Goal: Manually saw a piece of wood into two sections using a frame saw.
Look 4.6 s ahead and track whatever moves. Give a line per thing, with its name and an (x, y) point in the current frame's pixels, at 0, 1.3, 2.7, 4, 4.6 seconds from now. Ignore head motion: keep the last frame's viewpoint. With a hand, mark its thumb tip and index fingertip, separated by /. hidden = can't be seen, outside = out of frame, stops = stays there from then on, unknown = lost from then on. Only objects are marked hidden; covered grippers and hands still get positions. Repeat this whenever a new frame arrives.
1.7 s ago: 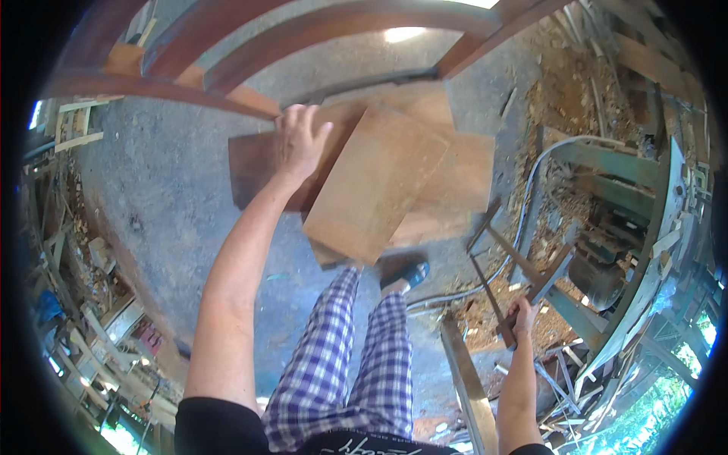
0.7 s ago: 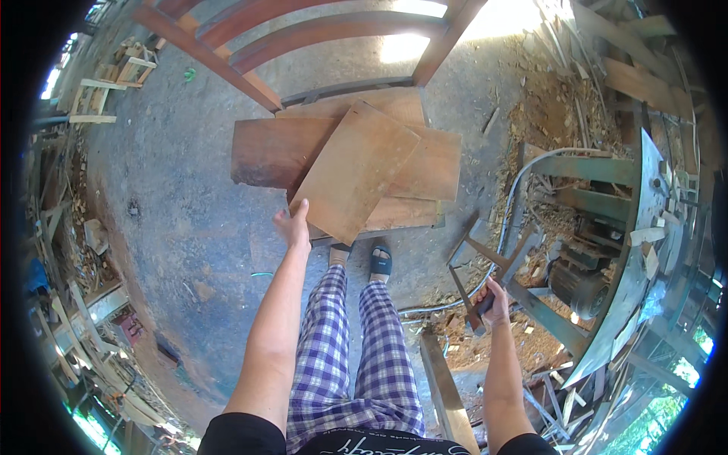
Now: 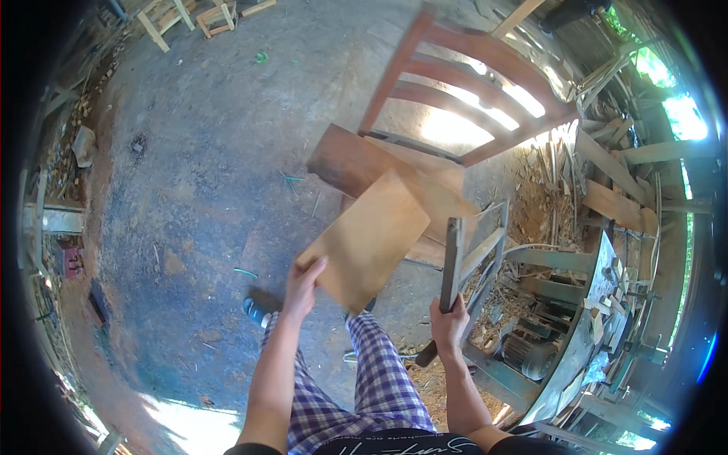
light brown rectangular wooden board: (364, 239) (260, 397) (127, 197) outside outside
wooden frame saw: (473, 264) (365, 194) (372, 171) stops
left hand: (322, 260)/(318, 248) (249, 402)/(258, 409) (122, 202)/(119, 207) outside/(212, 3) outside
right hand: (439, 298)/(446, 303) (324, 228)/(326, 222) (217, 94)/(229, 94) outside outside

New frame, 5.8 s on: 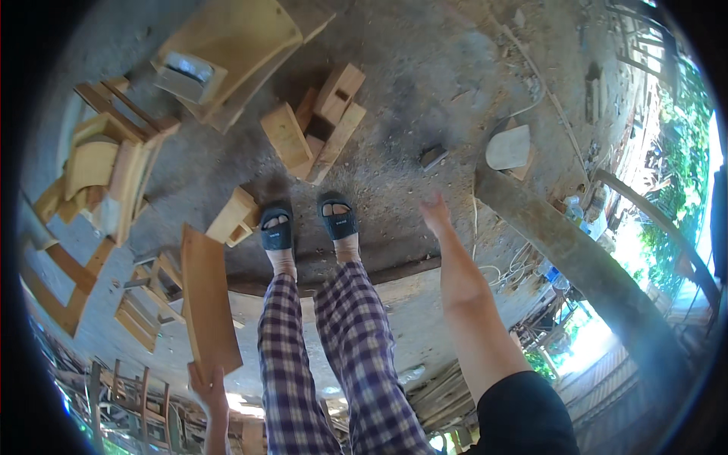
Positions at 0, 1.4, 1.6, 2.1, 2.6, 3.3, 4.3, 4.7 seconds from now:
light brown rectangular wooden board: (209, 301) (348, 409) (352, 408) (275, 416) (247, 422) (129, 401) hidden hidden
small dark gray block: (433, 157) (485, 190) (371, 251) (222, 413) (141, 405) hidden hidden hidden
left hand: (217, 368)/(202, 363) (358, 419)/(349, 415) (359, 415)/(354, 412) (287, 422)/(286, 419) (251, 426)/(255, 423) (129, 403)/(133, 401) unknown
right hand: (420, 201)/(434, 189) (487, 199)/(474, 182) (404, 251)/(390, 235) (228, 413)/(215, 400) (144, 402)/(132, 395) unknown

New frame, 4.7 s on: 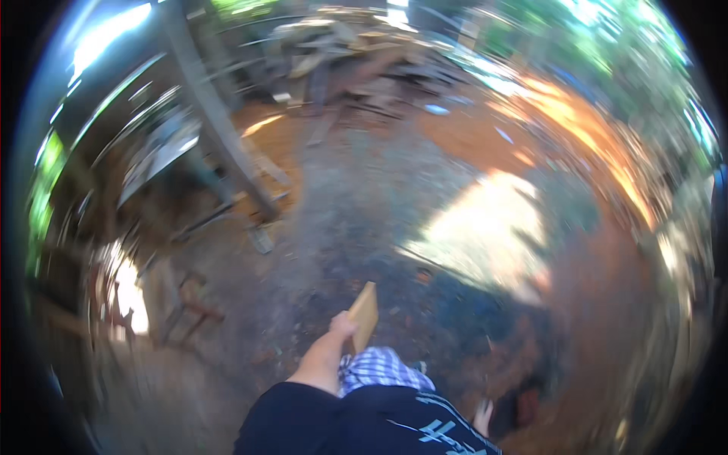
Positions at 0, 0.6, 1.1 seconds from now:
light brown rectangular wooden board: (363, 316) (471, 290) (580, 297)
left hand: (354, 324)/(350, 319) (468, 291)/(464, 284) (579, 290)/(579, 285)
right hand: (477, 399)/(491, 388) (499, 429)/(493, 441) (547, 412)/(536, 425)

